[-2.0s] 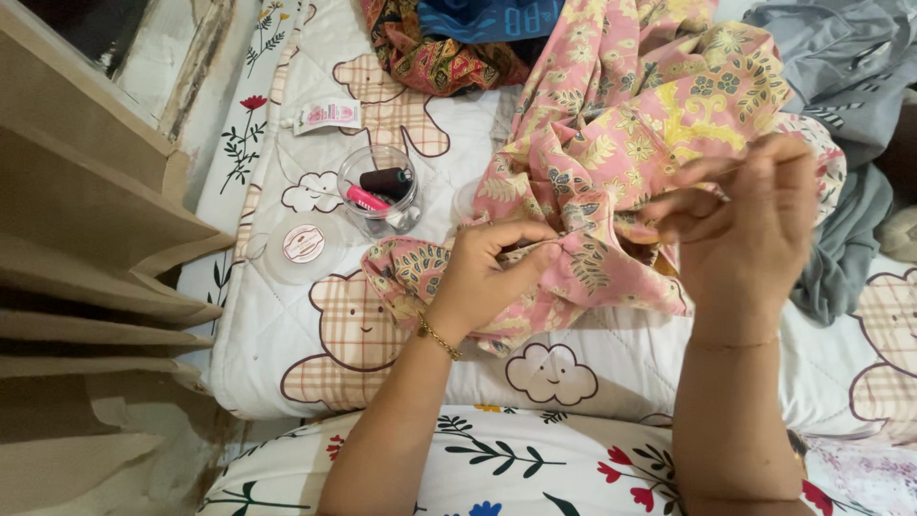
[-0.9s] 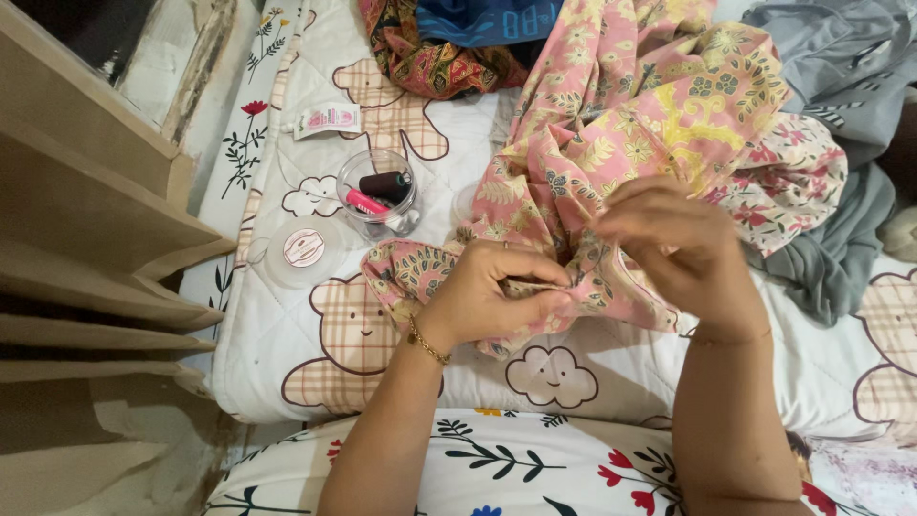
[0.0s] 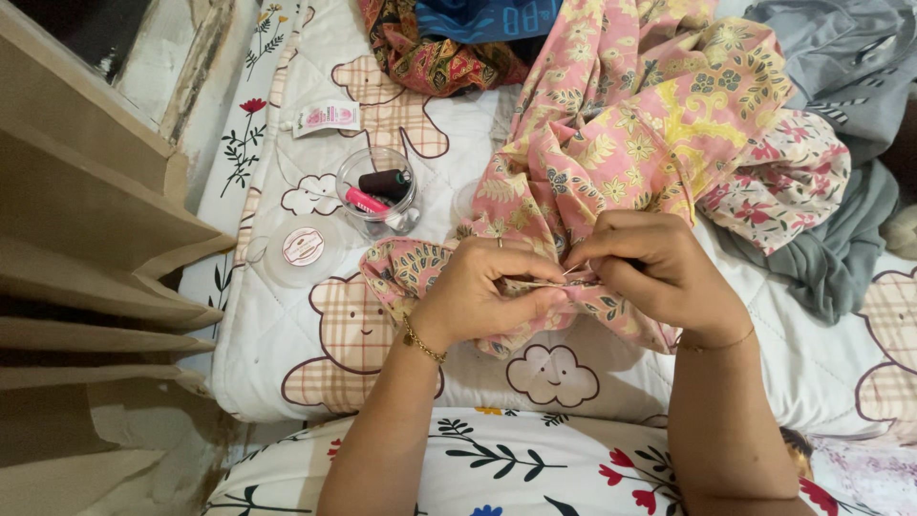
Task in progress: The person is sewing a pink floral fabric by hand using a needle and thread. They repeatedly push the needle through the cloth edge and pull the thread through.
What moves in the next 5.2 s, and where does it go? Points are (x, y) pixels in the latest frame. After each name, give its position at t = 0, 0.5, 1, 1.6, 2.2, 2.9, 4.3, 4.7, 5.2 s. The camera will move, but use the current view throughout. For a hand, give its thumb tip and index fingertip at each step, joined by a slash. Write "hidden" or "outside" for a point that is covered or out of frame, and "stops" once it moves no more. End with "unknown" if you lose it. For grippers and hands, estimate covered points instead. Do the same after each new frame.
sewing needle with thread: (572, 269) (567, 275) (562, 259) (578, 251) (599, 239) hidden hidden hidden (576, 260)
left hand: (555, 296)/(559, 281) (550, 285)/(557, 276) (547, 269)/(553, 263) (544, 250)/(548, 247) (538, 237)/(543, 236) (532, 231)/(536, 232) (530, 224)/(534, 209) (537, 225)/(540, 214) (554, 244)/(563, 232)
right hand: (608, 269)/(577, 263) (605, 276)/(581, 273) (588, 271)/(573, 266) (577, 252)/(563, 237) (623, 250)/(624, 242) (892, 350)/(863, 353) (558, 255)/(561, 248) (561, 248)/(563, 241) (580, 224)/(570, 215)

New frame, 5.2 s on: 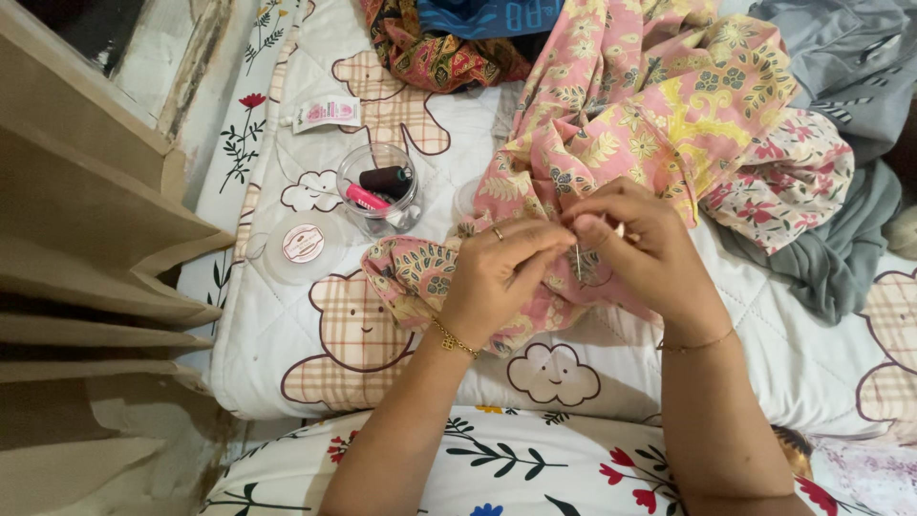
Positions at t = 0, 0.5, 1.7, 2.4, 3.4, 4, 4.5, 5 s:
sewing needle with thread: (577, 261) (674, 177) hidden (573, 235) (570, 250) (561, 241) (553, 233) (719, 259)
left hand: (555, 244)/(564, 232) (557, 251)/(563, 238) (556, 264)/(564, 254) (558, 260)/(555, 238) (550, 256)/(552, 248) (548, 248)/(555, 241) (539, 236)/(552, 232) (534, 235)/(544, 235)
right hand: (581, 224)/(572, 215) (691, 166)/(680, 171) (684, 190)/(669, 182) (599, 236)/(578, 225) (597, 245)/(584, 245) (579, 248)/(572, 230) (568, 247)/(569, 237) (755, 269)/(751, 251)

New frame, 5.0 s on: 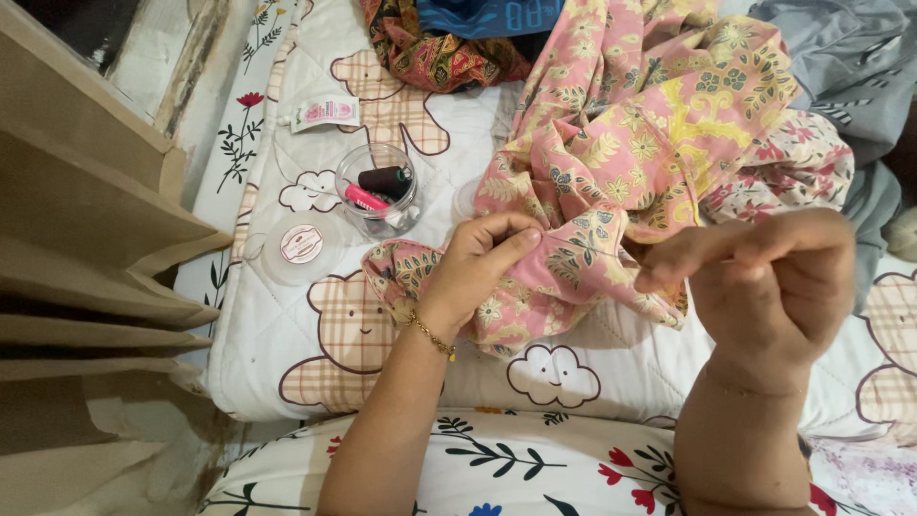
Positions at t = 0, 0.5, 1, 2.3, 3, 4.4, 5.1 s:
sewing needle with thread: (721, 261) hidden hidden (571, 248) (709, 159) (572, 249) (570, 258)
left hand: (534, 235)/(543, 236) (533, 234)/(542, 237) (541, 248)/(547, 236) (548, 242)/(554, 230) (552, 250)/(555, 240) (552, 266)/(563, 257) (548, 265)/(559, 259)
right hand: (758, 272)/(753, 253) (871, 363)/(855, 351) (598, 276)/(597, 254) (581, 231)/(582, 223) (729, 155)/(718, 157) (587, 245)/(571, 243) (604, 254)/(583, 253)

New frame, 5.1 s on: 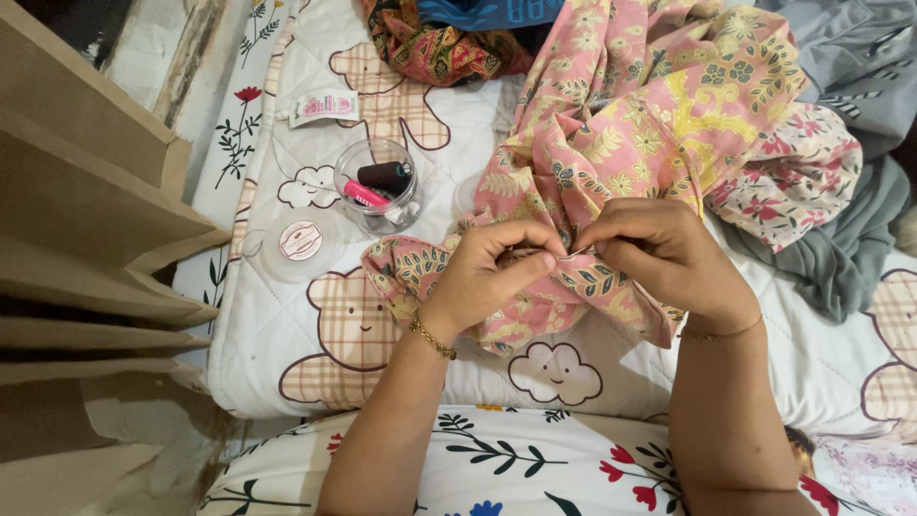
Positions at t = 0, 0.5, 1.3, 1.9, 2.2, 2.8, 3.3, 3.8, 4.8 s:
sewing needle with thread: (572, 255) (566, 257) (637, 244) (716, 229) (665, 220) (590, 206) hidden hidden hidden
left hand: (550, 262)/(561, 256) (551, 260)/(559, 253) (546, 232)/(551, 228) (534, 222)/(537, 219) (527, 218)/(530, 212) (539, 226)/(539, 222) (550, 231)/(562, 216) (546, 225)/(552, 209) (560, 234)/(564, 221)
right hand: (606, 251)/(585, 251) (595, 258)/(578, 257) (570, 239)/(566, 219) (742, 226)/(738, 221) (832, 301)/(805, 291) (611, 230)/(611, 193) (608, 227)/(578, 216) (591, 232)/(594, 218) (587, 228)/(593, 202)

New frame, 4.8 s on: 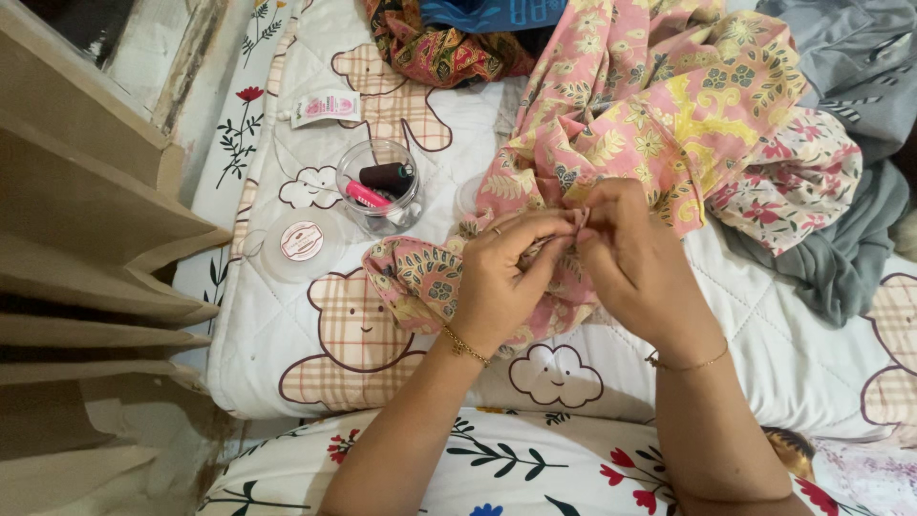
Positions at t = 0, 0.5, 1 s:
right hand: (590, 230)/(595, 205) (599, 214)/(581, 204) (589, 230)/(585, 227)

